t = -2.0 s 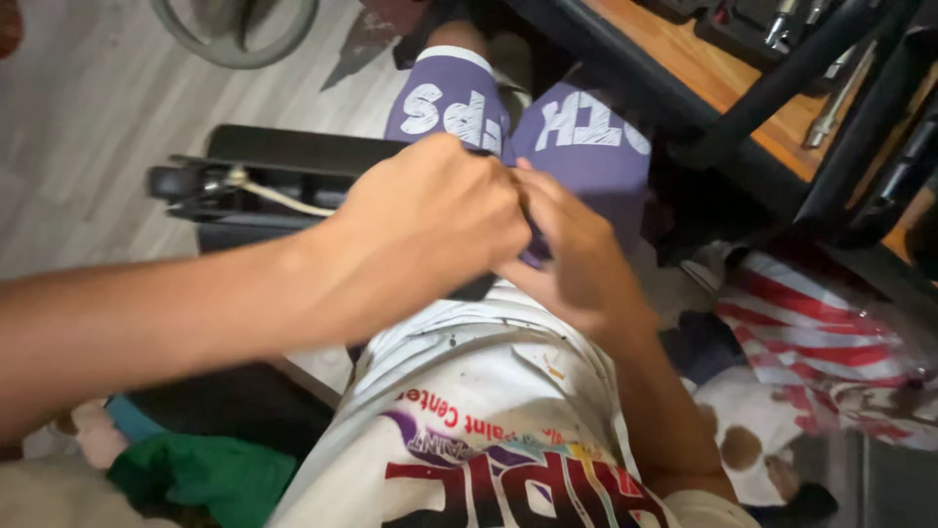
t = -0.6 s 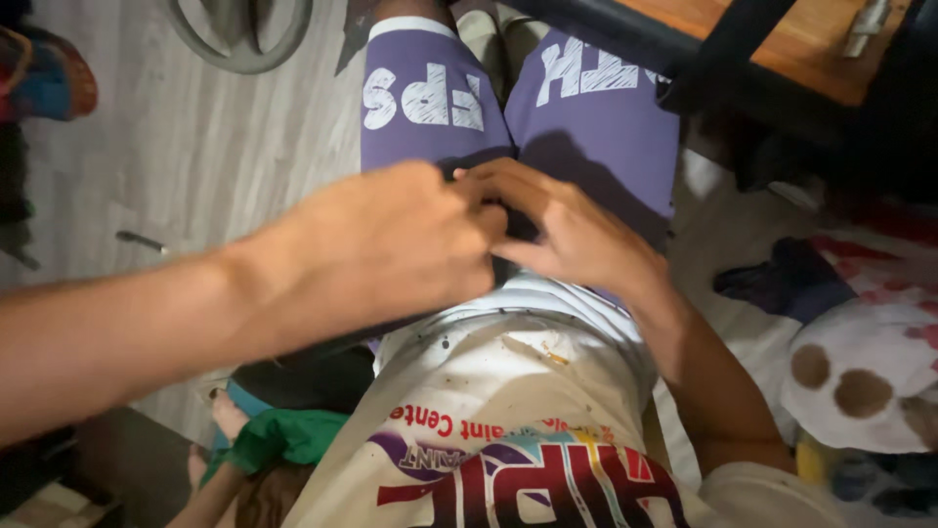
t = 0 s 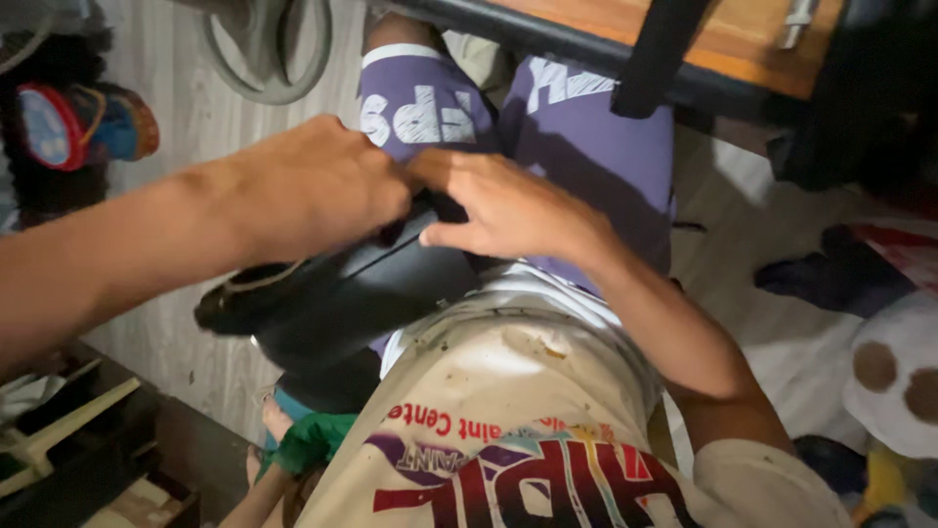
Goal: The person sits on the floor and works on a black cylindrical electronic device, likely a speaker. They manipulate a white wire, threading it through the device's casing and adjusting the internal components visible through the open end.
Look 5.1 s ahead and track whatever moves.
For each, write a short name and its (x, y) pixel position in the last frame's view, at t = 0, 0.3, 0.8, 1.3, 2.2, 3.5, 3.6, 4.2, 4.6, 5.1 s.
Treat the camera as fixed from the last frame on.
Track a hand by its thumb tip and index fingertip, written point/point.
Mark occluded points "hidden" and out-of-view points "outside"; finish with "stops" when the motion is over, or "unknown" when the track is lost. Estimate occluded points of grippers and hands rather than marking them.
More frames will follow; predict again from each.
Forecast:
black electric kettle with loose white wiring: (359, 286) (362, 267) (376, 255) (397, 258) (368, 236) (321, 250) (316, 254) (294, 251) (299, 236) (311, 227)
left hand: (366, 218)/(373, 213) (388, 200)/(394, 190) (401, 165)/(417, 156) (420, 161)/(409, 156) (403, 117)/(426, 126) (374, 301)/(371, 214) (367, 305)/(358, 230) (357, 250)/(342, 232) (299, 258)/(271, 256) (329, 284)/(305, 275)
right hand: (427, 239)/(419, 180) (435, 223)/(428, 173) (453, 207)/(437, 163) (464, 195)/(438, 155) (448, 162)/(448, 139) (418, 279)/(420, 221) (417, 285)/(419, 225) (418, 287)/(415, 230) (417, 289)/(414, 236) (418, 290)/(413, 239)

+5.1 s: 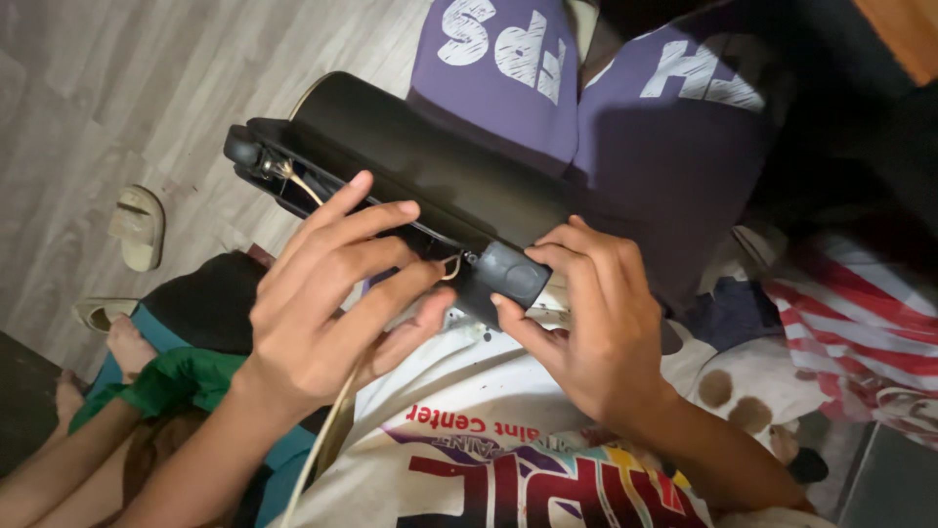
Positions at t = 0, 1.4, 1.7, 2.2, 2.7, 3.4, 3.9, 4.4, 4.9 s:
black electric kettle with loose white wiring: (418, 191) (380, 201) (374, 215) (374, 202) (382, 184) (383, 223) (383, 226) (380, 227) (379, 235)
left hand: (450, 285)/(430, 268) (431, 242)/(389, 225) (432, 235)/(401, 210) (392, 212)/(355, 157) (468, 285)/(451, 241) (441, 321)/(437, 294) (423, 333)/(412, 330) (420, 353)/(399, 364) (416, 356)/(370, 359)
right hand: (500, 299)/(536, 251) (506, 302)/(535, 251) (509, 296)/(540, 241) (520, 266)/(547, 212) (532, 201)/(542, 163) (511, 305)/(525, 242) (506, 312)/(520, 247) (500, 315)/(512, 255) (507, 309)/(516, 249)

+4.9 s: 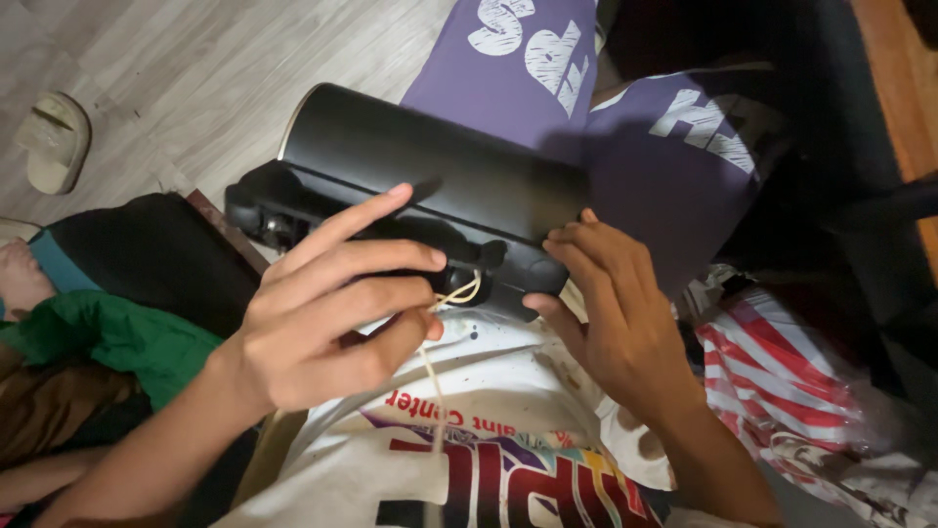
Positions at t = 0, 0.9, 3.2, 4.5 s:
black electric kettle with loose white wiring: (428, 194) (447, 181) (411, 164) (400, 211)
left hand: (458, 329)/(410, 323) (405, 299)/(433, 260) (461, 33)/(449, 36) (393, 312)/(411, 298)
right hand: (526, 299)/(557, 240) (514, 300)/(545, 244) (529, 64)/(522, 52) (482, 337)/(511, 274)

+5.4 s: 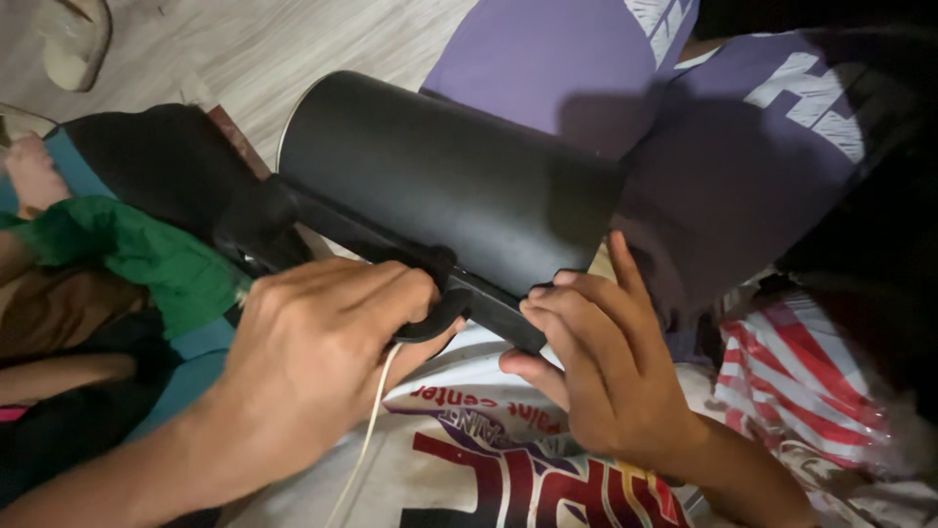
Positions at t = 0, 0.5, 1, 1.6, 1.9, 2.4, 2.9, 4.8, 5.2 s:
black electric kettle with loose white wiring: (447, 198) (464, 203) (460, 189) (450, 171) (444, 168) (462, 148) (466, 159) (518, 131) (611, 236)
left hand: (450, 337)/(412, 312) (444, 365)/(424, 331) (461, 334)/(412, 299) (463, 329)/(442, 258) (463, 351)/(482, 280) (492, 290)/(499, 187) (504, 247)/(533, 167) (483, 58)/(478, 17) (619, 311)/(657, 227)
right hand: (499, 361)/(537, 301) (500, 387)/(532, 353) (506, 374)/(526, 347) (504, 339)/(525, 312) (501, 328)/(525, 302) (548, 282)/(545, 208) (555, 229)/(585, 166) (545, 227)/(663, 70) (546, 350)/(707, 203)

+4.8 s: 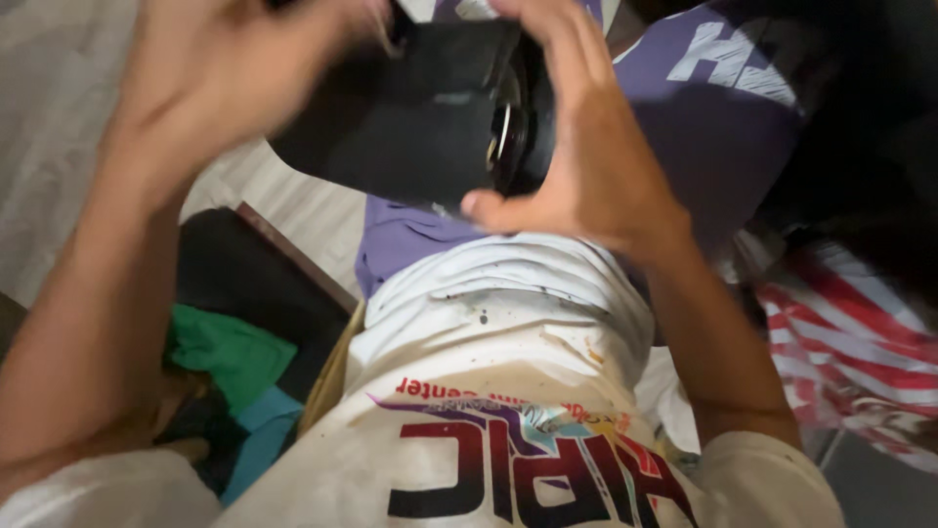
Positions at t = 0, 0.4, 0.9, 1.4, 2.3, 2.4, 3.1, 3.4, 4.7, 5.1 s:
black electric kettle with loose white wiring: (410, 110) (488, 172) (527, 176) (522, 174) (516, 204) (518, 210) (550, 221) (585, 261) (513, 243) (540, 263)
left hand: (355, 54)/(343, 22) (510, 239)/(518, 149) (523, 237)/(513, 152) (498, 239)/(477, 143) (482, 262)/(479, 187) (476, 265)/(475, 191) (519, 272)/(524, 162) (513, 254)/(527, 151) (450, 238)/(487, 161) (502, 283)/(540, 213)
right hand: (476, 196)/(516, 16) (488, 307)/(565, 115) (497, 321)/(585, 147) (479, 326)/(557, 148) (537, 290)/(501, 192) (541, 285)/(509, 191) (506, 340)/(578, 166) (584, 318)/(623, 210) (542, 172)/(525, 100) (542, 217)/(522, 198)

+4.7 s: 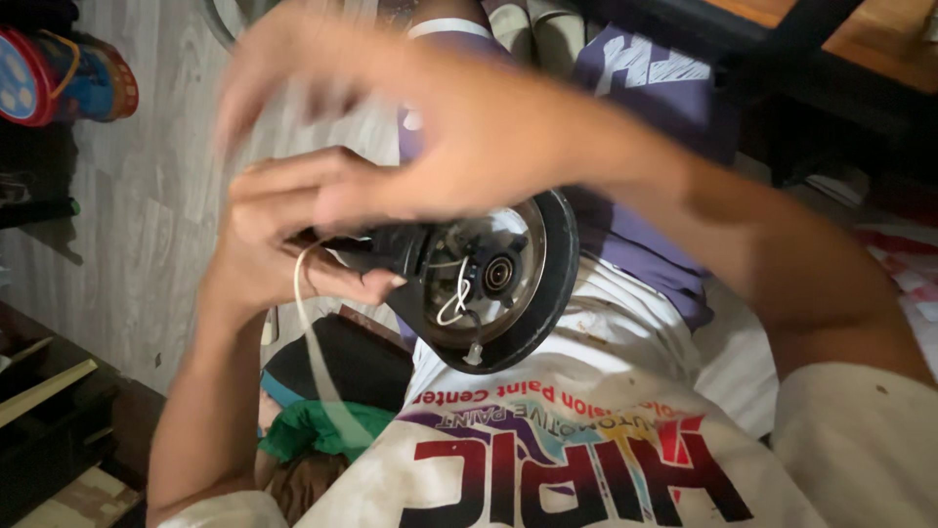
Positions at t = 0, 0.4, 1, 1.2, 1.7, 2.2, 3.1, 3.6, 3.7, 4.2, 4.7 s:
black electric kettle with loose white wiring: (454, 264) (470, 273) (463, 257) (458, 256) (486, 278) (493, 291) (450, 285) (457, 259) (450, 252) (419, 244) (409, 244)
left hand: (397, 279)/(394, 211) (437, 301)/(434, 234) (475, 338)/(481, 280) (479, 336)/(480, 280) (460, 314)/(451, 260) (439, 323)/(426, 257) (363, 272)/(353, 197) (423, 289)/(412, 204) (434, 278)/(418, 199) (404, 289)/(397, 216) (388, 283)/(381, 210)
right hand: (348, 211)/(304, 174) (455, 234)/(441, 225) (492, 270)/(481, 250) (484, 284)/(489, 251) (474, 261)/(474, 233) (451, 249)/(457, 234) (388, 202)/(389, 184) (432, 194)/(448, 188) (441, 198)/(454, 188) (419, 205)/(425, 197) (408, 202)/(414, 200)

